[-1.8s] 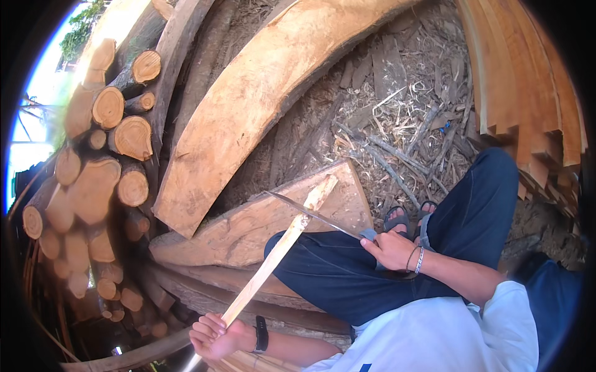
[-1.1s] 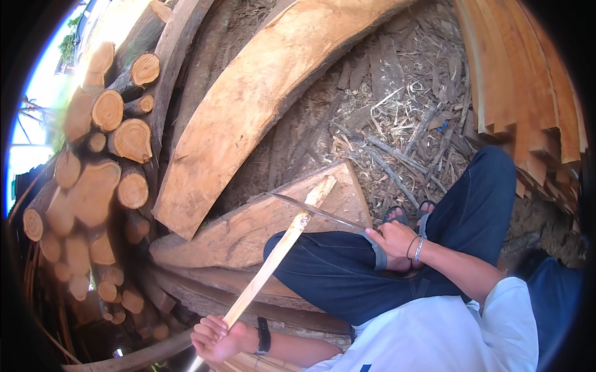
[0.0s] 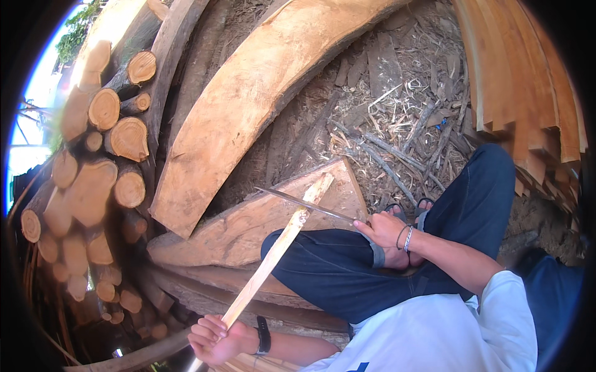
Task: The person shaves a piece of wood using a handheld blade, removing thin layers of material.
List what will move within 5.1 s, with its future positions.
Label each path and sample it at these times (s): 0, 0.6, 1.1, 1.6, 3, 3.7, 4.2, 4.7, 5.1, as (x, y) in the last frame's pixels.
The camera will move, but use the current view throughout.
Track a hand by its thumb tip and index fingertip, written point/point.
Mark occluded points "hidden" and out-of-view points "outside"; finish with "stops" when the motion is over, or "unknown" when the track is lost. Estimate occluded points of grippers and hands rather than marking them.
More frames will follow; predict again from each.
long pale wooden stick: hidden (270, 271) (278, 273) (277, 271) (270, 269) (294, 272) (272, 282) (272, 282) (287, 275)
machete with wooden handle: (317, 207) (311, 204) (309, 207) (311, 206) (318, 199) (340, 182) (343, 185) (329, 182) (308, 219)
right hand: (356, 222)/(376, 234) (348, 220)/(369, 231) (349, 220)/(370, 230) (349, 223)/(367, 231) (354, 215)/(374, 225) (373, 208)/(380, 206) (373, 211)/(379, 206) (356, 207)/(371, 210) (352, 223)/(371, 230)

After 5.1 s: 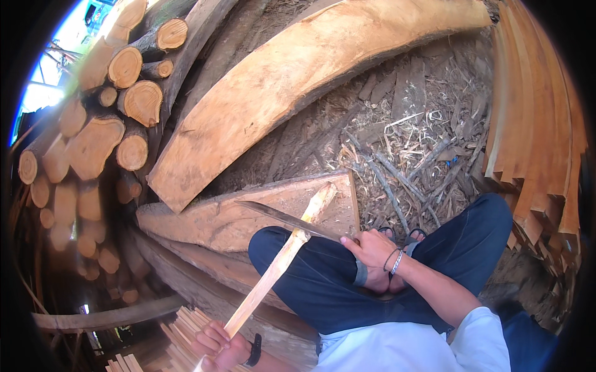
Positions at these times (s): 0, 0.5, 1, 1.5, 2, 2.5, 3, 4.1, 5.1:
machete with wooden handle: (303, 225) (315, 208) (311, 221) (328, 202) (322, 209) (318, 215) (318, 208) (318, 208) (316, 214)
left hand: (204, 359)/(212, 354) (217, 367)/(222, 360) (213, 367)/(219, 358) (211, 366)/(218, 358) (204, 359)/(214, 356) (193, 349)/(210, 352) (189, 348)/(210, 352) (185, 342)/(205, 348) (187, 339)/(203, 346)
right hand: (344, 239)/(360, 249) (349, 230)/(365, 242) (350, 235)/(368, 244) (354, 229)/(368, 241) (355, 232)/(370, 245) (354, 234)/(371, 244) (352, 233)/(368, 244) (349, 235)/(365, 246) (346, 237)/(362, 249)

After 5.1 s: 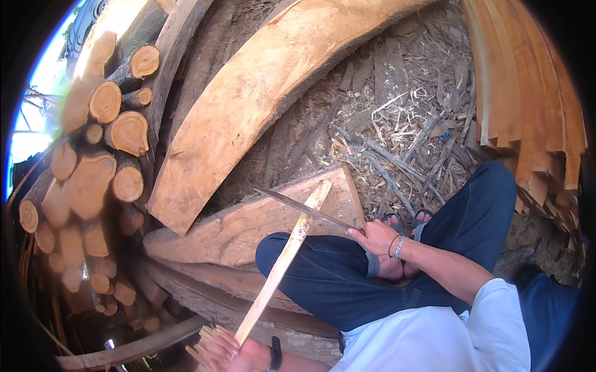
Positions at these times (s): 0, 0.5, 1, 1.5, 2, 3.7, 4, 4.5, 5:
long pale wooden stick: (275, 276) (274, 277) (276, 278) (275, 277) (275, 277) (244, 276) (209, 258) (194, 234) (235, 286)
machete with wooden handle: (316, 213) (316, 212) (318, 215) (318, 202) (324, 203) (315, 198) (313, 198) (312, 195) (313, 216)
left hand: (208, 359)/(225, 363) (208, 359)/(226, 363) (209, 359)/(228, 363) (208, 362)/(226, 363) (210, 361)/(227, 363) (172, 332)/(188, 336) (132, 282)/(153, 294) (117, 240)/(133, 256) (171, 330)/(189, 334)

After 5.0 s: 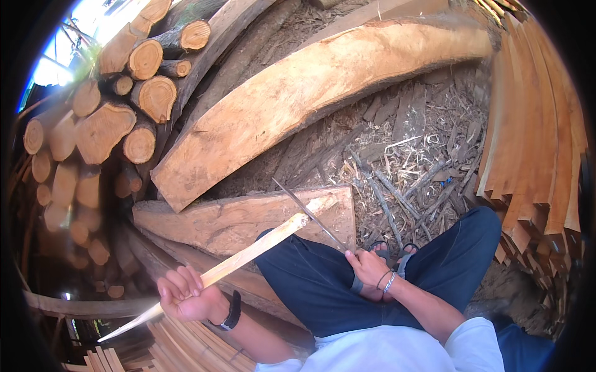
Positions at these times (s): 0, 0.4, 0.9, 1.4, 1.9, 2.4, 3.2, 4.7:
long pale wooden stick: (240, 259) (252, 270) (269, 272) (272, 268) (272, 269) (273, 267) hidden (224, 266)
machete with wooden handle: (317, 220) (313, 221) (321, 215) (318, 217) (316, 224) (315, 223) (319, 226) (326, 229)
left hand: (161, 286)/(177, 296) (180, 314)/(196, 321) (200, 333)/(213, 338) (200, 336)/(212, 339) (196, 335)/(209, 339) (194, 333)/(207, 339) unknown
right hand: (349, 251)/(358, 263) (350, 246)/(359, 256) (352, 240)/(365, 252) (353, 241)/(363, 253) (349, 248)/(360, 258) (349, 246)/(363, 256) (350, 253)/(362, 273) (350, 258)/(352, 278)

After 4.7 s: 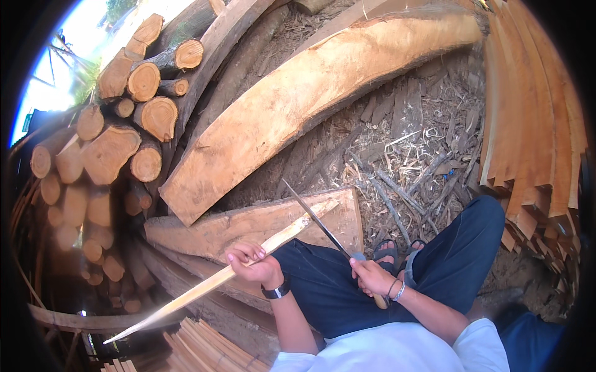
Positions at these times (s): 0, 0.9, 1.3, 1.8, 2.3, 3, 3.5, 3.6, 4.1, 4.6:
long pale wooden stick: (229, 272) (223, 255) (224, 253) (228, 253) (228, 253) (228, 251) stops
machete with wooden handle: (328, 232) (337, 223) (339, 224) (341, 220) (342, 213) (341, 221) (343, 214) (340, 226) (344, 231) (344, 219)
left hand: (218, 257)/(240, 262) (230, 232)/(249, 240) (229, 232)/(249, 239) (230, 235)/(250, 241) (230, 234)/(249, 242) (229, 233)/(249, 241) (229, 231)/(248, 240) stops
right hand: (353, 258)/(357, 279) (362, 251)/(365, 275) stops

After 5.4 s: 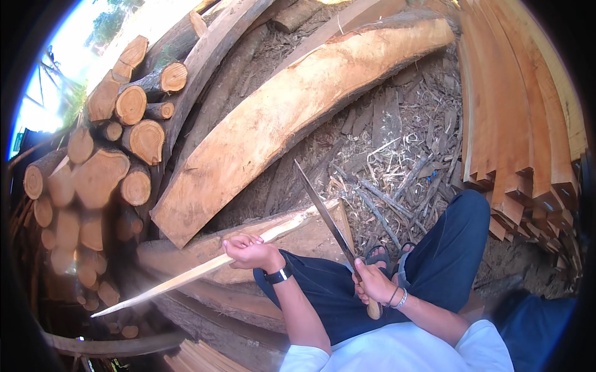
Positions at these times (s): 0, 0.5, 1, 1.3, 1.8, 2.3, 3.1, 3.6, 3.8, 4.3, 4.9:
long pale wooden stick: (220, 261) (220, 256) (220, 260) (219, 256) (221, 260) (221, 259) (220, 259) (221, 257) (221, 258) (215, 272) (208, 248)
machete with wooden handle: (333, 228) (334, 234) (334, 241) (332, 237) (333, 237) (331, 231) (328, 232) (331, 234) (328, 230) (319, 232) (328, 240)
left hand: (223, 242)/(242, 250) (222, 237)/(242, 248) (221, 238)/(241, 248) (221, 238)/(242, 248) (222, 241)/(242, 249) (221, 241)/(241, 251) (221, 242)/(241, 250) (220, 239)/(240, 249) (220, 241)/(240, 250) (213, 255)/(233, 262) (209, 232)/(231, 243)

